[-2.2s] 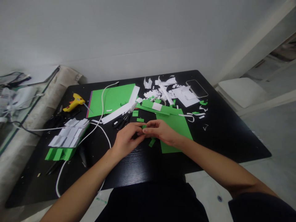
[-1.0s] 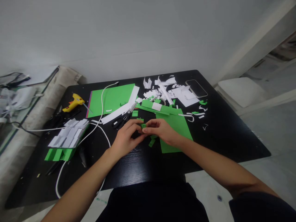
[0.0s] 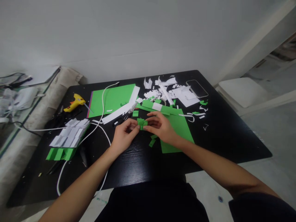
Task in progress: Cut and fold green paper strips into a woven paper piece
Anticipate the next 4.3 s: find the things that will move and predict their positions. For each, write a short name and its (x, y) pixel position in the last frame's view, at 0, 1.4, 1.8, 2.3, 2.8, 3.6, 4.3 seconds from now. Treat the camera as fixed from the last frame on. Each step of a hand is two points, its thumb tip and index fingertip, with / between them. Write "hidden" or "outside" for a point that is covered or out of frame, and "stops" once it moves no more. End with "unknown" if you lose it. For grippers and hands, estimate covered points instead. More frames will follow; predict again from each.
small folded green paper piece: (142, 125) (142, 125) (142, 125) (139, 124) (137, 124) (135, 123) (140, 126)
left hand: (139, 126)/(138, 127) (144, 131)/(142, 120) (146, 132)/(142, 120) (143, 129)/(139, 120) (140, 126)/(137, 122) (137, 124)/(132, 120) (141, 127)/(137, 122)
right hand: (143, 129)/(147, 118) (146, 124)/(145, 120) (146, 124)/(146, 120) (145, 126)/(143, 121) (144, 129)/(143, 122) (146, 128)/(144, 116) (145, 123)/(148, 120)

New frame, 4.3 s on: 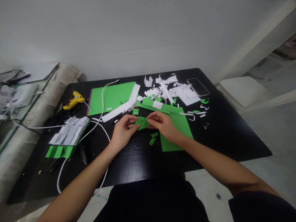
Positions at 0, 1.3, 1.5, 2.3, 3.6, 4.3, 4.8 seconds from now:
small folded green paper piece: (145, 123) hidden hidden hidden (154, 156) (149, 155) (142, 130)
left hand: (141, 125)/(138, 120) (145, 132)/(145, 128) (146, 132)/(143, 129) (146, 133)/(144, 134) (140, 127)/(138, 128) (139, 123)/(134, 126) (136, 122)/(132, 124)
right hand: (146, 121)/(149, 118) (145, 123)/(148, 123) (145, 124)/(147, 125) (145, 127)/(148, 127) (154, 162)/(148, 153) (150, 156)/(151, 154) (147, 131)/(147, 133)

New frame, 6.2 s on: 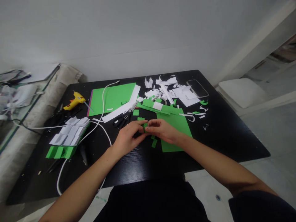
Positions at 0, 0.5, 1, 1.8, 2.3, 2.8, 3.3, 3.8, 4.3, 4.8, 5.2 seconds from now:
small folded green paper piece: (145, 126) (146, 127) (145, 127) (146, 128) (145, 128) (145, 126) (145, 127) (146, 129) (137, 124) stops
left hand: (146, 133)/(143, 134) (146, 135)/(144, 137) (146, 135)/(144, 136) (147, 135)/(147, 132) (145, 133)/(146, 129) (145, 132)/(145, 129) (146, 134)/(145, 129) (147, 135)/(146, 132) (138, 127)/(137, 124) (138, 127)/(138, 119) (136, 122)/(136, 117)
right hand: (145, 129)/(147, 128) (144, 131)/(148, 130) (144, 131)/(148, 130) (145, 130)/(149, 129) (146, 127)/(150, 127) (146, 126)/(149, 127) (146, 127)/(149, 128) (146, 127)/(149, 128) (148, 119)/(150, 122) (161, 114)/(155, 114) (162, 114)/(156, 112)

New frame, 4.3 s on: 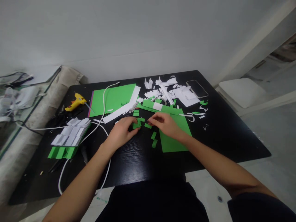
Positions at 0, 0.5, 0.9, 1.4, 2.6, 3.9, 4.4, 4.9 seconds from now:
green paper sheet: (175, 133) (173, 129) (174, 129) (172, 129) (175, 103) (160, 103) (150, 114) (141, 112)
left hand: (138, 128)/(137, 124) (138, 127)/(138, 119) (136, 123)/(136, 118) (129, 123)/(133, 123) (126, 119)/(130, 111) (131, 117)/(136, 120) (133, 117)/(130, 113) (124, 113)/(122, 109)
right hand: (148, 120)/(150, 122) (160, 115)/(155, 114) (161, 115)/(156, 112) (173, 153)/(161, 128) (195, 90)/(184, 89) (177, 93)/(171, 96) (170, 97)/(160, 104) (156, 113)/(156, 105)

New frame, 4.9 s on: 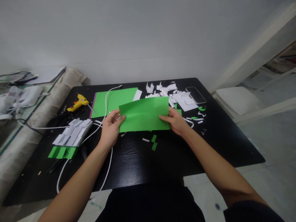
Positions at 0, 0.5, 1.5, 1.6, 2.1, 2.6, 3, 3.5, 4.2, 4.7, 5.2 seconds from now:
green paper sheet: (144, 115) (144, 121) (155, 137) (154, 139) (159, 155) (158, 155) (157, 156) (160, 156) (163, 156) stops
left hand: (127, 115)/(125, 111) (122, 116)/(122, 117) (138, 122)/(138, 126) (140, 123)/(136, 130) (148, 133)/(142, 141) (145, 131)/(144, 126) (145, 132)/(145, 126) (145, 132)/(146, 127) (145, 135)/(146, 129) stops
right hand: (158, 117)/(157, 109) (161, 118)/(159, 116) (148, 142)/(144, 134) (147, 142)/(144, 134) (147, 131)/(145, 122) (147, 129)/(147, 125) (147, 130)/(146, 125) (148, 131)/(147, 125) (147, 133)/(147, 127) stops

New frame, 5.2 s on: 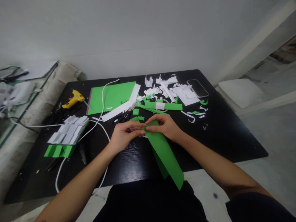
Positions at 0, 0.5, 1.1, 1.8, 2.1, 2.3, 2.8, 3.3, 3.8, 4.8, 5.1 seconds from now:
green paper sheet: (163, 153) (162, 153) (160, 152) (158, 145) (158, 145) (158, 141) (157, 147) (142, 116) (140, 148) (135, 153) (135, 155)
left hand: (144, 132)/(145, 127) (140, 122)/(140, 126) (142, 125)/(139, 132) (138, 122)/(138, 129) (138, 122)/(137, 128) (136, 121)/(136, 127) (140, 124)/(140, 125) (118, 112)/(118, 118) (146, 129)/(146, 129) (145, 131)/(145, 131) (146, 133)/(146, 132)
right hand: (145, 129)/(146, 124) (145, 129)/(146, 123) (148, 119)/(149, 118) (147, 120)/(149, 125) (146, 120)/(149, 125) (148, 117)/(149, 125) (142, 128)/(147, 135) (157, 116)/(158, 111) (146, 134)/(148, 127) (147, 133)/(146, 126) (147, 136)/(146, 127)

